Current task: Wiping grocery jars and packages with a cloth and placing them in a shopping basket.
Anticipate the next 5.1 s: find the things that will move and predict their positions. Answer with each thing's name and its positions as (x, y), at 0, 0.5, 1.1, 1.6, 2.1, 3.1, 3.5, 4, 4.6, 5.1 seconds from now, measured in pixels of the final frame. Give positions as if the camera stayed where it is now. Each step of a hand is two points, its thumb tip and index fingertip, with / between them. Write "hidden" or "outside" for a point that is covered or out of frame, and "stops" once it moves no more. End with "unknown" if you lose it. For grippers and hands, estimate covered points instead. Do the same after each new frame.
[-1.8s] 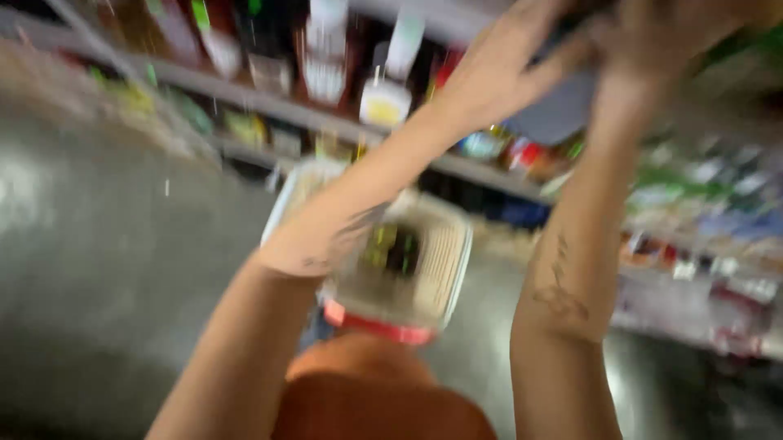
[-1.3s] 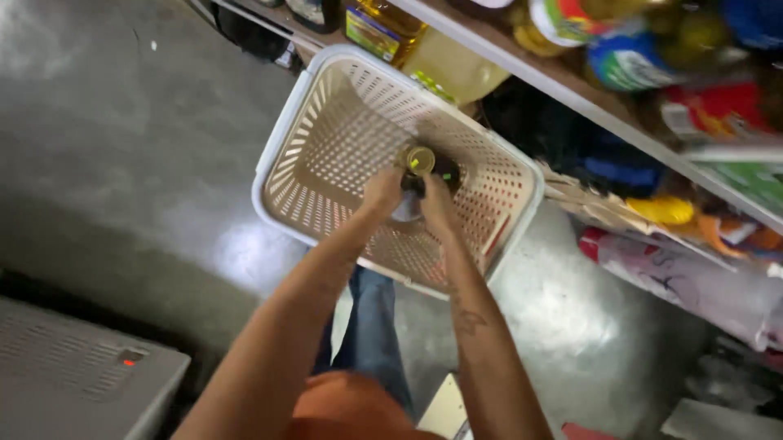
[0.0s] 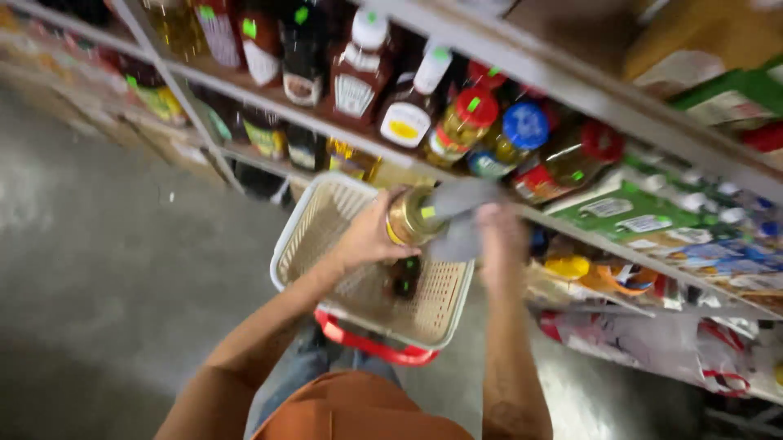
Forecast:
grey cloth: (462, 218) (498, 182) (487, 183) (445, 196) (468, 174) (492, 180) (482, 177) (543, 230) (590, 121) (576, 108)
Garlic Crunch jar with gold lid: (412, 216) (452, 216) (457, 203) (454, 178) (442, 173) (457, 177) (452, 169) (653, 104) outside outside
left hand: (417, 254)/(405, 189) (452, 206)/(433, 161) (440, 171)/(434, 147) (441, 167)/(431, 142) (441, 171)/(428, 140) (464, 172)/(447, 134) (452, 163)/(445, 133) (632, 141)/(590, 19) (616, 74)/outside (593, 68)/outside
right hand: (477, 218)/(478, 207) (507, 209)/(516, 174) (489, 206)/(487, 207) (458, 198)/(479, 169) (457, 192)/(493, 151) (480, 190)/(507, 151) (483, 192)/(501, 156) (532, 163)/(634, 81) (581, 38)/outside (563, 28)/outside

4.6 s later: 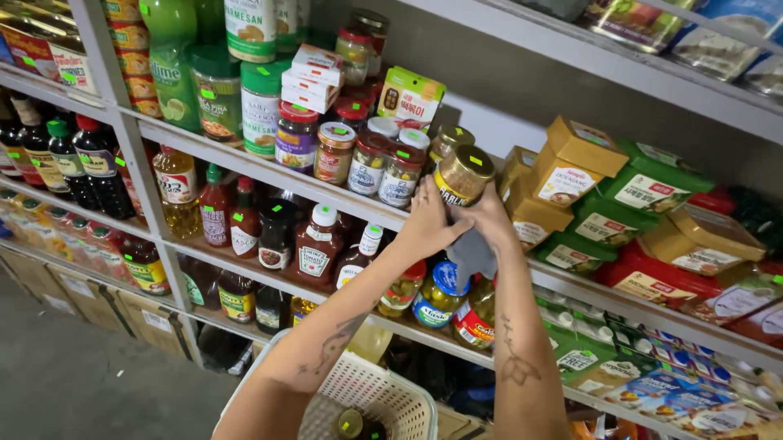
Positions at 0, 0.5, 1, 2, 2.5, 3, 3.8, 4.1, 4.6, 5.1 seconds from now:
grey cloth: (472, 253) (470, 247) (470, 244) (473, 233) (470, 230) (427, 314) (375, 415) (381, 413) (375, 364) (386, 315)
Garlic Crunch jar with gold lid: (461, 178) (450, 172) (447, 167) (452, 158) (451, 158) (418, 180) stops
Garlic Crunch jar with gold lid: (350, 424) (350, 424) (350, 424) (350, 424) (350, 424) (350, 424) (350, 424) (354, 370) (336, 317) (352, 289)
left hand: (472, 223)/(425, 175) (461, 221)/(429, 186) (461, 214)/(431, 188) (463, 202)/(436, 179) (462, 202)/(435, 178) (476, 262)/(462, 208) (363, 422)/(358, 410) (362, 425)/(359, 399) (368, 386)/(363, 344) (385, 341)/(366, 286)
right hand: (450, 205)/(470, 169) (447, 201)/(458, 170) (444, 196)/(460, 169) (448, 189)/(469, 163) (448, 189)/(471, 162) (485, 213)/(502, 201) (375, 407)/(381, 387) (377, 408)/(377, 384) (359, 365)/(360, 331) (399, 286)/(397, 278)

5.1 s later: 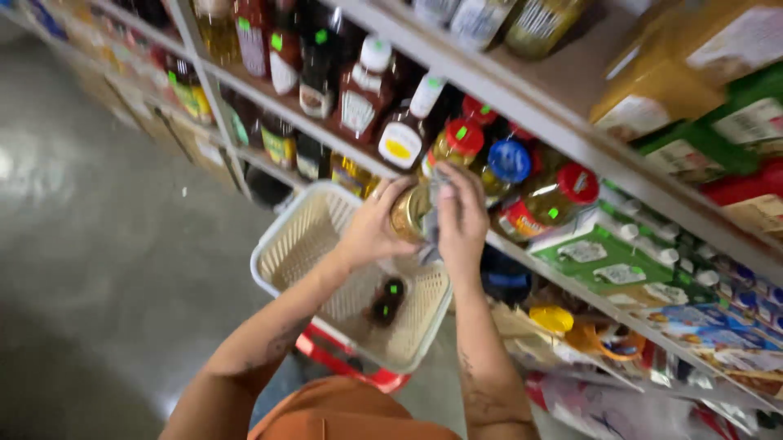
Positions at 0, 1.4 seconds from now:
grey cloth: (432, 220) (450, 231)
Garlic Crunch jar with gold lid: (411, 214) (439, 180)
left hand: (424, 246)/(412, 179) (427, 158)/(435, 127)
right hand: (456, 188)/(454, 176) (488, 181)/(463, 156)

